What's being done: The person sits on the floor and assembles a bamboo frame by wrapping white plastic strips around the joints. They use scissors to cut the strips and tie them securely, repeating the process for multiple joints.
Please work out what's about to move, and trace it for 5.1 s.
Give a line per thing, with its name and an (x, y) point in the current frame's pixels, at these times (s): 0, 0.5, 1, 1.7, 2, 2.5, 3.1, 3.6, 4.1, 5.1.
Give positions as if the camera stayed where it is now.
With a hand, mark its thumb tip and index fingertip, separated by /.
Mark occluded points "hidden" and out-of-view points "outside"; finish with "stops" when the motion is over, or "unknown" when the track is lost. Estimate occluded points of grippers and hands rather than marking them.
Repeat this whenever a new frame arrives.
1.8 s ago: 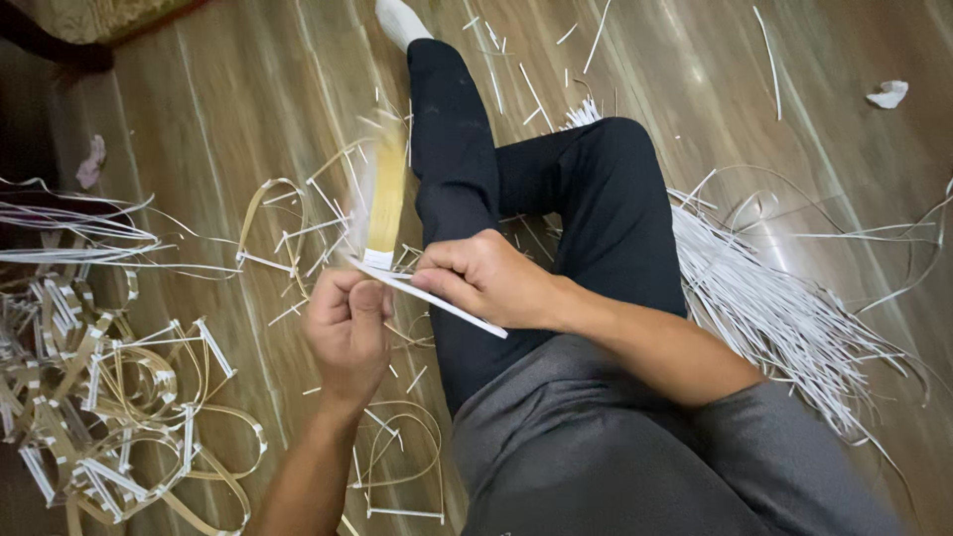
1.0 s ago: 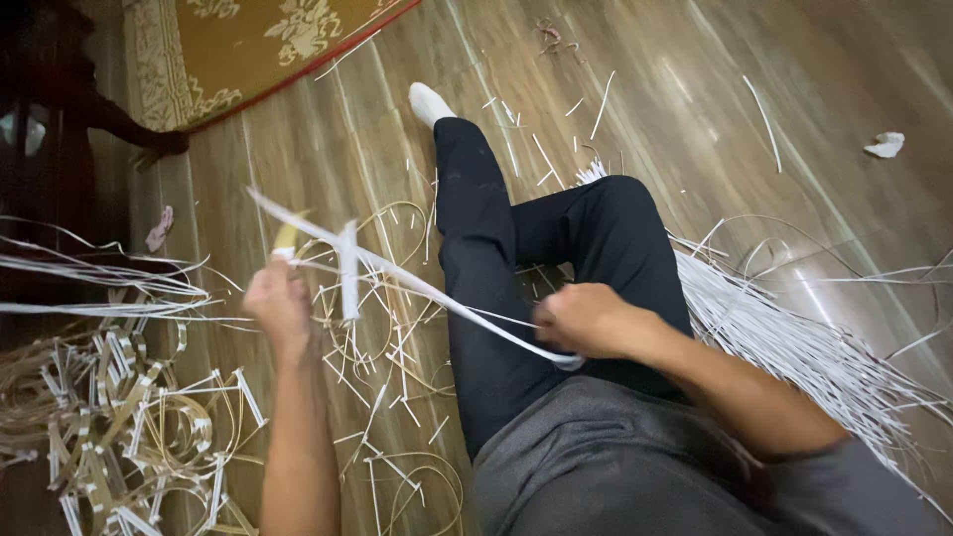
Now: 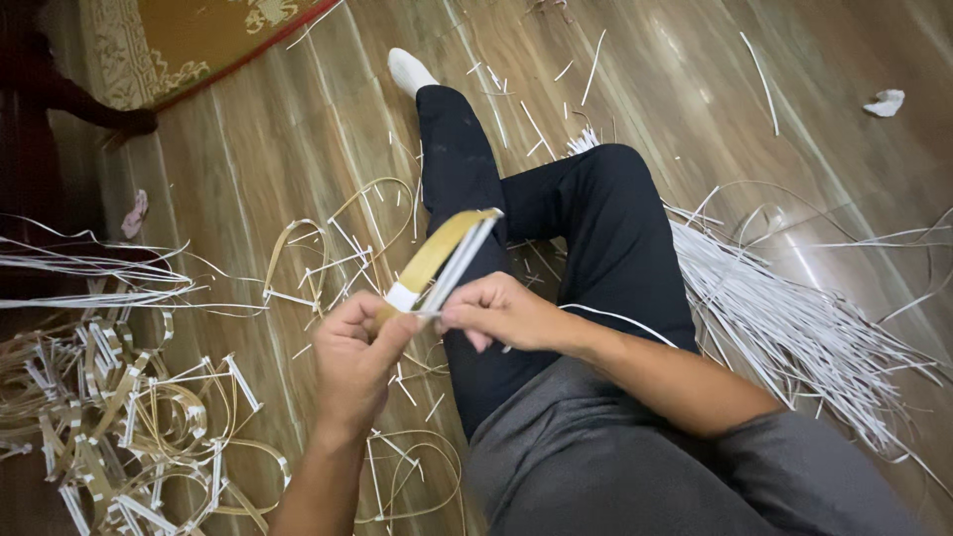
curved bamboo frame with white crossbars: (435, 259) (467, 289) (456, 303) (441, 319) (470, 318) (468, 325) (509, 315) (477, 329) (470, 320) (472, 308)
long white plastic strip: (573, 308) (382, 288) (419, 289) (452, 289) (453, 300) (432, 311) (298, 298) (441, 309) (435, 302) (441, 292)
left hand: (410, 317)/(402, 325) (399, 320)/(417, 334) (448, 344)/(468, 344) (393, 342)/(407, 347) (417, 349)/(434, 342) (413, 350)/(426, 350) (410, 362)/(415, 331) (419, 354)/(432, 354) (409, 347)/(419, 346) (454, 339)/(446, 316)
right hand: (446, 315)/(442, 333) (377, 269)/(373, 262) (442, 322)/(438, 287) (448, 359)/(440, 353) (471, 366)/(468, 369) (465, 371)/(456, 371) (339, 352)/(335, 350) (485, 358)/(479, 366) (472, 352)/(467, 357) (469, 337)/(463, 348)

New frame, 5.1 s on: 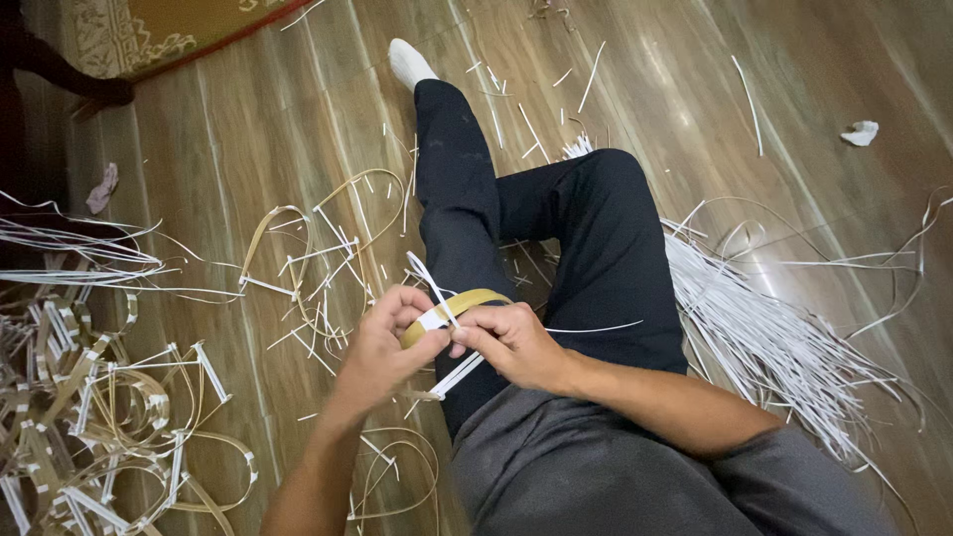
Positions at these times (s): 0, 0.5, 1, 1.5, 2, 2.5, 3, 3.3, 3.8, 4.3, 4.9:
curved bamboo frame with white crossbars: (463, 304) (469, 307) (459, 298) (437, 285) (449, 287) (447, 336) (434, 346) (454, 333) (449, 355) (485, 316) (490, 314)
long white plastic strip: (432, 286) (435, 291) (434, 285) (466, 275) (586, 245) (549, 311) (406, 274) (440, 275) (398, 272) (460, 294) (503, 318)
left hand: (444, 334)/(436, 311) (449, 344)/(449, 311) (440, 319)/(431, 307) (421, 297)/(411, 289) (427, 303)/(418, 294) (441, 347)/(417, 320) (443, 349)/(401, 318) (444, 350)/(430, 329) (454, 338)/(436, 321) (443, 350)/(444, 346) (437, 343)/(447, 366)
right hand: (459, 334)/(452, 344) (465, 338)/(458, 346) (459, 329)/(456, 338) (484, 312)/(477, 267) (730, 95)/(738, 64) (429, 318)/(429, 316) (409, 304)/(390, 262) (433, 315)/(434, 245) (441, 343)/(427, 314) (487, 358)/(478, 364) (467, 393)/(450, 399)

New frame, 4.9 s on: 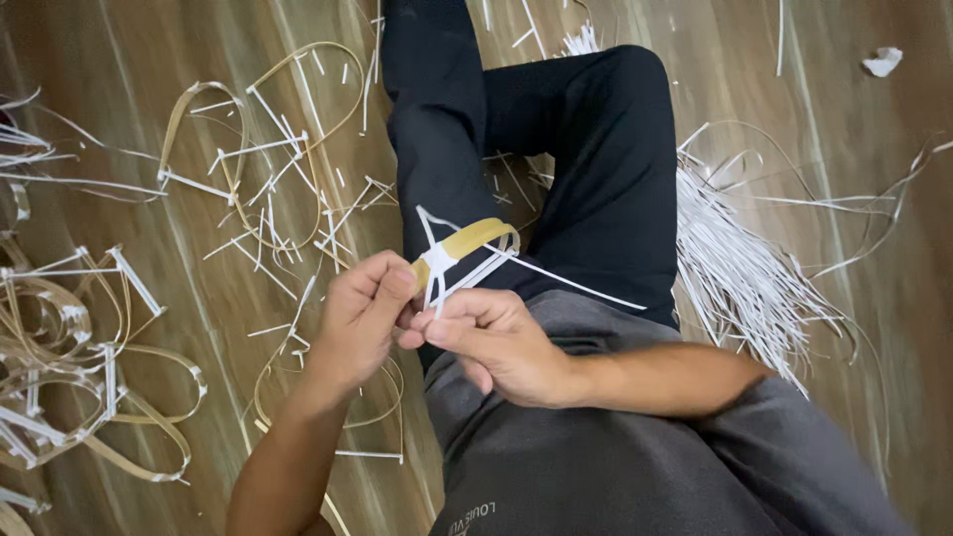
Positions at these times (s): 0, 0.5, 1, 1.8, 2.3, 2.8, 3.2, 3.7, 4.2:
curved bamboo frame with white crossbars: (468, 240) (453, 241) (450, 247) (438, 246) (424, 214) (411, 246) (467, 275) (433, 245) (398, 214)
long white plastic strip: (484, 247) (472, 238) (471, 240) (456, 215) (415, 289) (386, 387) (367, 346) (330, 266) (499, 186)
left hand: (406, 270)/(417, 294) (387, 270)/(402, 293) (382, 276)/(403, 290) (378, 298)/(383, 268) (385, 247)/(371, 228) (404, 259)/(391, 239) (434, 293)/(417, 273) (409, 306)/(352, 269) (359, 260)/(333, 243)
right hand: (440, 327)/(421, 332) (434, 323)/(417, 332) (422, 328)/(408, 339) (413, 301)/(401, 302) (444, 350)/(420, 337) (446, 258)/(422, 229) (420, 296)/(373, 275) (376, 293)/(305, 239) (559, 320)/(526, 264)

